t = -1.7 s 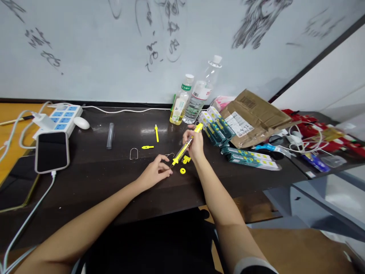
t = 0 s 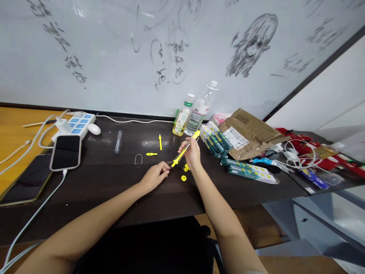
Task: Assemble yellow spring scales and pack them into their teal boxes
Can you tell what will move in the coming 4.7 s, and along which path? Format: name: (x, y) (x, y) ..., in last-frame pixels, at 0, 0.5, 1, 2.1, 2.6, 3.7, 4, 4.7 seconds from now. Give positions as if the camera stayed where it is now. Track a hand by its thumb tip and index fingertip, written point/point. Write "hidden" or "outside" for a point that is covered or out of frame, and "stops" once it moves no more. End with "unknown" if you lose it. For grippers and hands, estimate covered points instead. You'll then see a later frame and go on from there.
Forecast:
yellow spring scale with clear tube: (185, 148) (184, 150) (193, 145) (176, 156) (171, 161) (175, 157) (179, 154) (174, 155)
left hand: (168, 172)/(169, 169) (176, 183)/(172, 185) (173, 174)/(172, 165) (177, 191)/(174, 199) (181, 197)/(176, 205) (180, 196)/(167, 199) (181, 194)/(177, 194) (179, 182)/(177, 194)
right hand: (192, 138)/(187, 140) (193, 136)/(188, 139) (201, 135)/(195, 138) (181, 141)/(176, 144) (170, 147)/(165, 150) (176, 143)/(169, 147) (182, 141)/(174, 143) (177, 145)/(171, 147)

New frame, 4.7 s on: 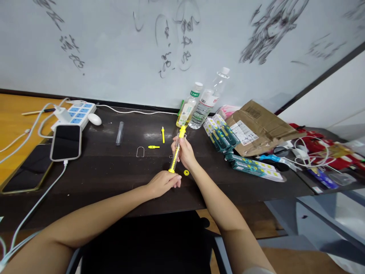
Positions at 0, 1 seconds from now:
left hand: (181, 177)/(178, 189) (185, 192)/(173, 195)

